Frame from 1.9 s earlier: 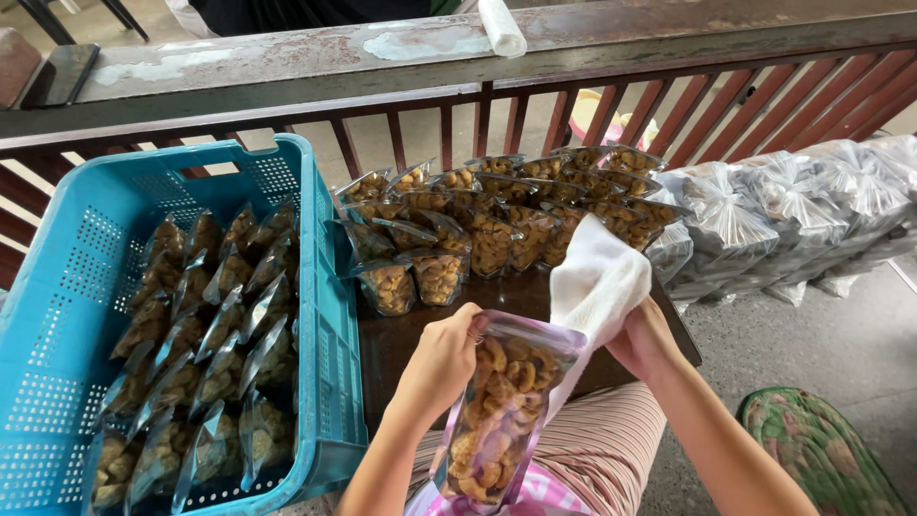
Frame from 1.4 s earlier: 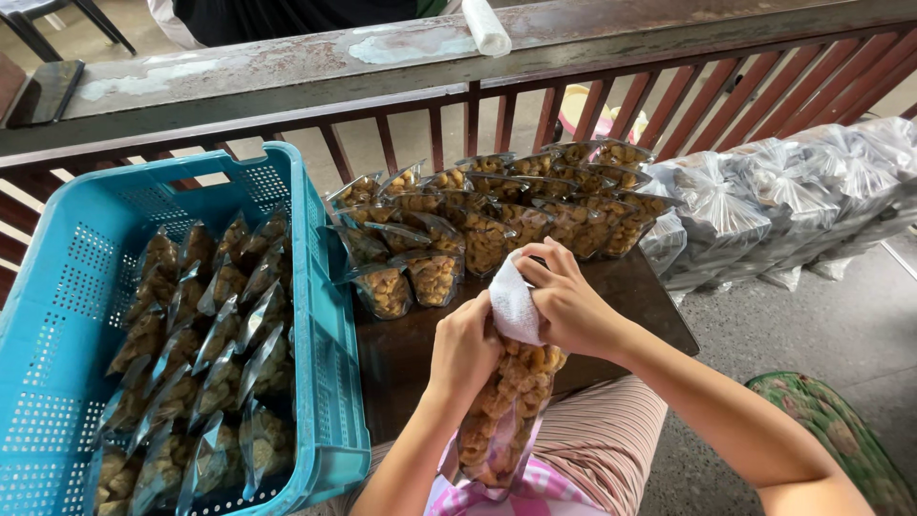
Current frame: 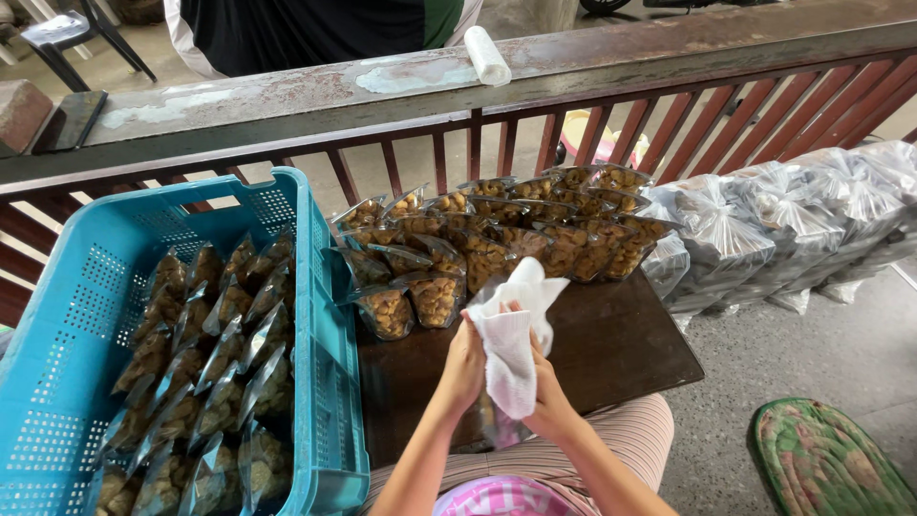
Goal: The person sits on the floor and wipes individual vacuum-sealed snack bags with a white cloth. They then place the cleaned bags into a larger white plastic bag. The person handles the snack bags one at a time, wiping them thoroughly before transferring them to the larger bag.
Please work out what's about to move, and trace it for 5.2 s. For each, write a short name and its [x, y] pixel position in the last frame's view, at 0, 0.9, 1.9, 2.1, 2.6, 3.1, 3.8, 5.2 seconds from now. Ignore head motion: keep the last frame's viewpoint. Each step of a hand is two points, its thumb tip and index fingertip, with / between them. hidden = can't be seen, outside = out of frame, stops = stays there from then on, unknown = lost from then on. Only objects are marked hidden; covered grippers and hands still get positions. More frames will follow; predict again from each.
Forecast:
clear snack pouch with pink top: [496, 394] [473, 324] [493, 286] [459, 287] [486, 335] [426, 284] [455, 306] [507, 287]
white cloth: [512, 333] [501, 298] [525, 360] [510, 356] [494, 303] [490, 369] [327, 407] [281, 435]
left hand: [468, 310]/[506, 302] [479, 307]/[496, 291] [435, 250]/[415, 243] [400, 266]/[453, 246] [486, 301]/[476, 265] [381, 260]/[398, 242] [424, 301]/[453, 288] [478, 284]/[465, 272]
right hand: [495, 366]/[492, 327] [490, 340]/[492, 310] [531, 348]/[554, 317] [481, 396]/[491, 330] [468, 313]/[505, 254] [475, 350]/[485, 315] [237, 372]/[228, 303] [502, 299]/[515, 276]

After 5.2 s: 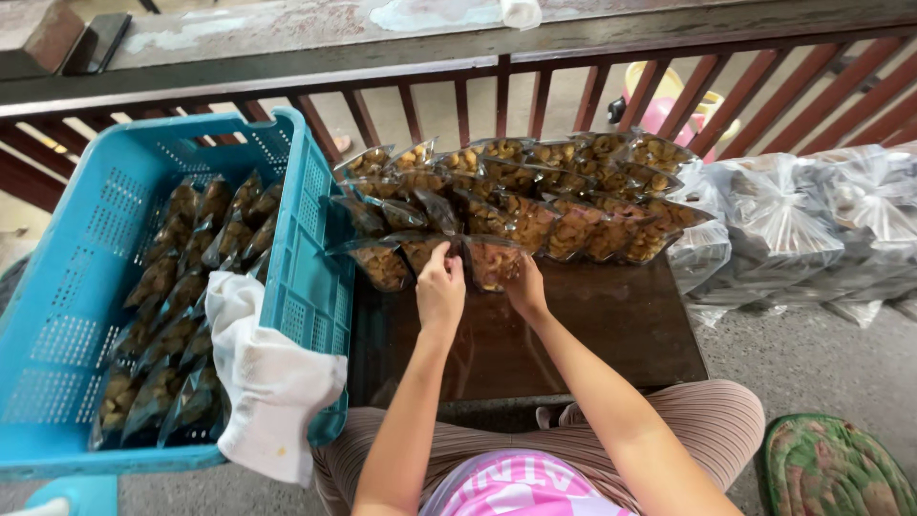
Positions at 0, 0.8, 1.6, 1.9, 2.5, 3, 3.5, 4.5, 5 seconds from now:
clear snack pouch with pink top: [493, 262] [478, 262] stops
roll of white plastic bags: [520, 11] [520, 11] [520, 11] outside [509, 159] [529, 343] [546, 354] [551, 351] [544, 355]
large translucent plastic bag: hidden hidden hidden hidden hidden hidden [463, 328] [420, 301] [458, 316]
left hand: [456, 257]/[446, 243] [445, 259]/[429, 243] [451, 176]/[451, 162] [492, 63]/[487, 35] [514, 138]/[519, 143] [514, 336]/[520, 327] [415, 305]/[463, 299] [452, 362]/[496, 325] [437, 340]/[466, 313]
right hand: [490, 272]/[508, 249] [480, 275]/[497, 251] [525, 64]/[524, 54] [499, 26]/outside [533, 185]/[531, 168] [540, 347]/[529, 326] [532, 353]/[531, 330] [548, 345]/[541, 321] [561, 335]/[532, 326]

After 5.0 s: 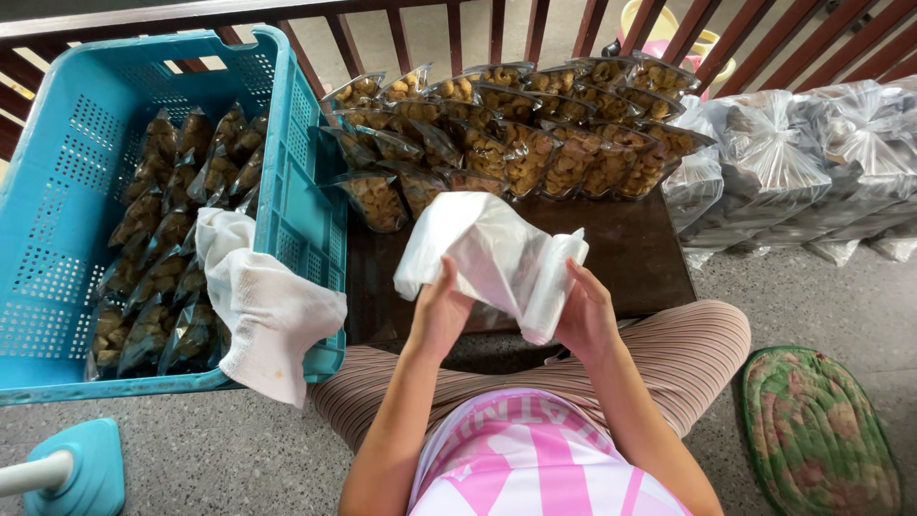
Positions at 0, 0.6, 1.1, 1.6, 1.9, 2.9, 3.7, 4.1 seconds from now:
roll of white plastic bags: [552, 288] [542, 289] [545, 290] [553, 285] [553, 294] [555, 278] [575, 278] [607, 288]
large translucent plastic bag: [466, 247] [468, 255] [467, 265] [454, 278] [459, 268] [442, 268] [442, 268] [454, 289]
left hand: [447, 268]/[473, 244] [457, 269]/[475, 254] [468, 272]/[489, 285] [473, 280]/[492, 273] [419, 269]/[434, 252] [493, 280]/[511, 271] [515, 323]/[519, 313] [552, 248]/[544, 228]
right hand: [574, 261]/[541, 256] [562, 266]/[533, 256] [561, 275]/[529, 266] [559, 289]/[533, 264] [555, 284]/[533, 271] [559, 277]/[541, 262] [568, 275]/[561, 265] [581, 293]/[594, 259]

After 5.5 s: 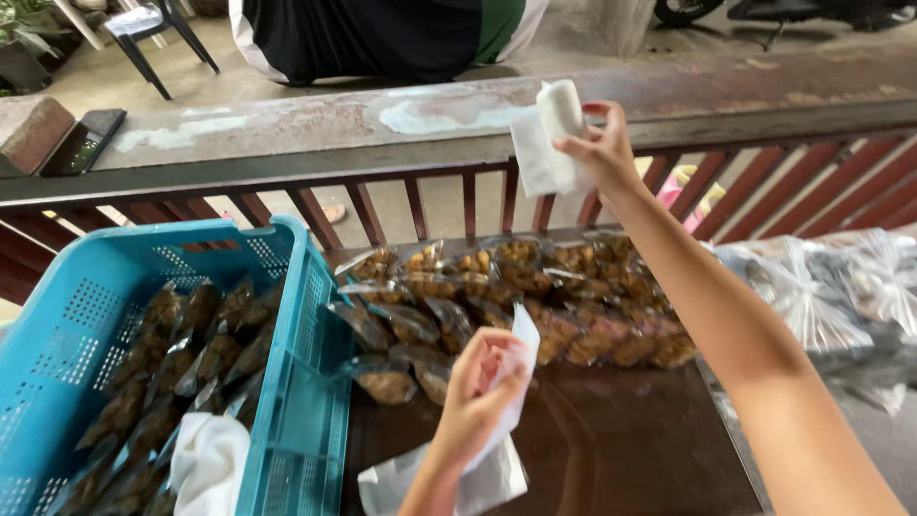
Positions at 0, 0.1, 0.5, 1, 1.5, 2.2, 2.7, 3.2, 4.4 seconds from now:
roll of white plastic bags: [562, 126] [542, 81] [542, 56] [557, 86] stops
large translucent plastic bag: [490, 430] [486, 404] [475, 379] [520, 459] [566, 460] [521, 452] [558, 435] [614, 433] [560, 440]
left hand: [526, 371]/[517, 347] [526, 363]/[519, 344] [513, 349]/[509, 335] [538, 383]/[540, 359] [519, 464]/[503, 412] [316, 454]/[319, 446] [390, 457]/[383, 421] [527, 476]/[515, 462] [490, 486]/[476, 437]
right hand: [557, 147]/[585, 105] [536, 102]/[558, 65] [513, 71]/[550, 22] [594, 416]/[545, 383] [630, 478]/[635, 459] [741, 423]/[717, 422] [769, 425]/[738, 413] [721, 442]/[706, 422] [722, 443]/[696, 454]

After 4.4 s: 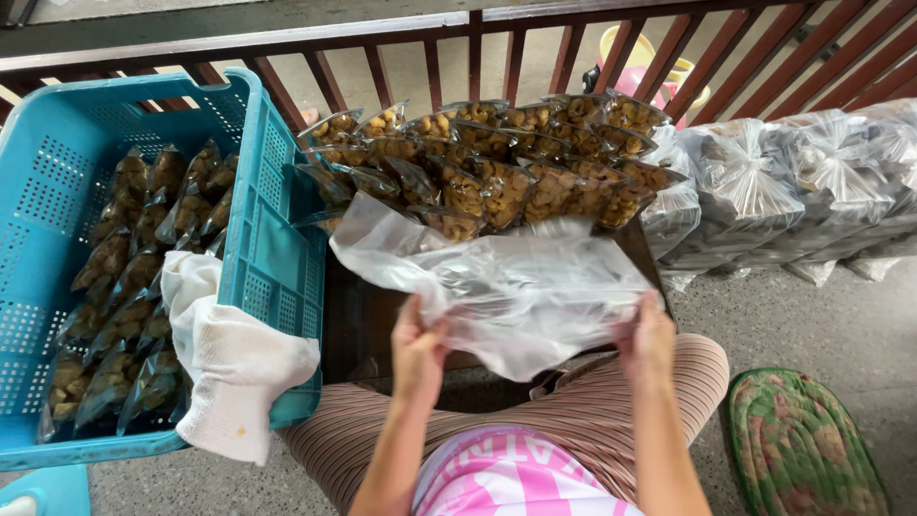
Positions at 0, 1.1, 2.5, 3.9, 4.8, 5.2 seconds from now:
large translucent plastic bag: [509, 291] [528, 284] [488, 221] [468, 215] [462, 211] [466, 232]
left hand: [444, 322]/[433, 287] [495, 342]/[438, 298] [471, 383]/[506, 351] [444, 342]/[437, 330] [483, 329]/[458, 284] [324, 283]/[326, 290]
right hand: [650, 290]/[629, 303] [560, 349]/[566, 276] [483, 273]/[496, 264] [512, 297]/[509, 276] [482, 321]/[486, 295] [595, 283]/[606, 275]

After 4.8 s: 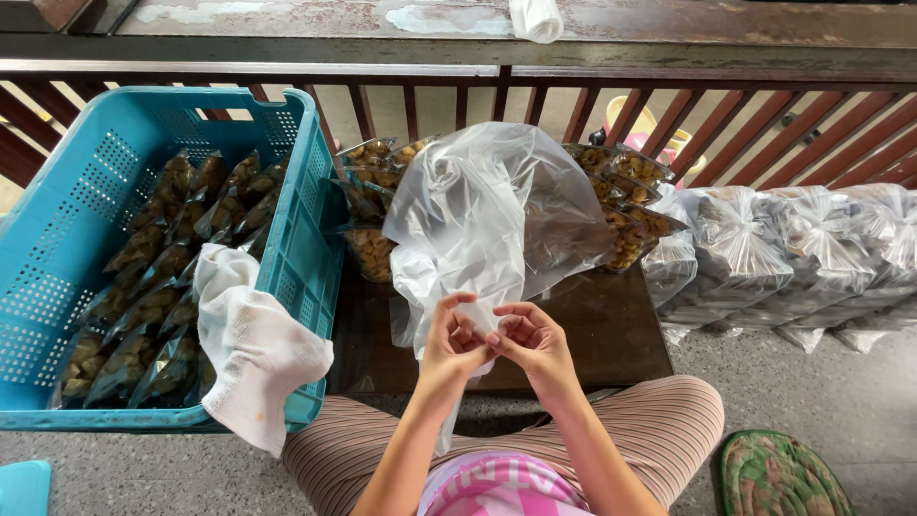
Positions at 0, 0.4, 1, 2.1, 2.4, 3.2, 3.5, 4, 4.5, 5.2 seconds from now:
large translucent plastic bag: [487, 236] [487, 256] [532, 278] [532, 278] [495, 284] [570, 324] [579, 341] [607, 355] [567, 339] [604, 336]
left hand: [495, 346]/[476, 302] [354, 288]/[356, 294] [488, 284]/[508, 261] [562, 305]/[541, 280] [557, 355]/[566, 286] [390, 297]/[407, 277] [436, 395]/[444, 331] [408, 334]/[432, 330] [432, 389]/[433, 388] [416, 355]/[430, 378]
right hand: [494, 338]/[499, 316] [599, 317]/[609, 311] [538, 358]/[547, 329] [561, 374]/[589, 331] [590, 321]/[580, 313] [739, 338]/[720, 331] [758, 364]/[750, 371] [778, 397]/[772, 362] [768, 360]/[756, 347] [760, 360]/[741, 348]

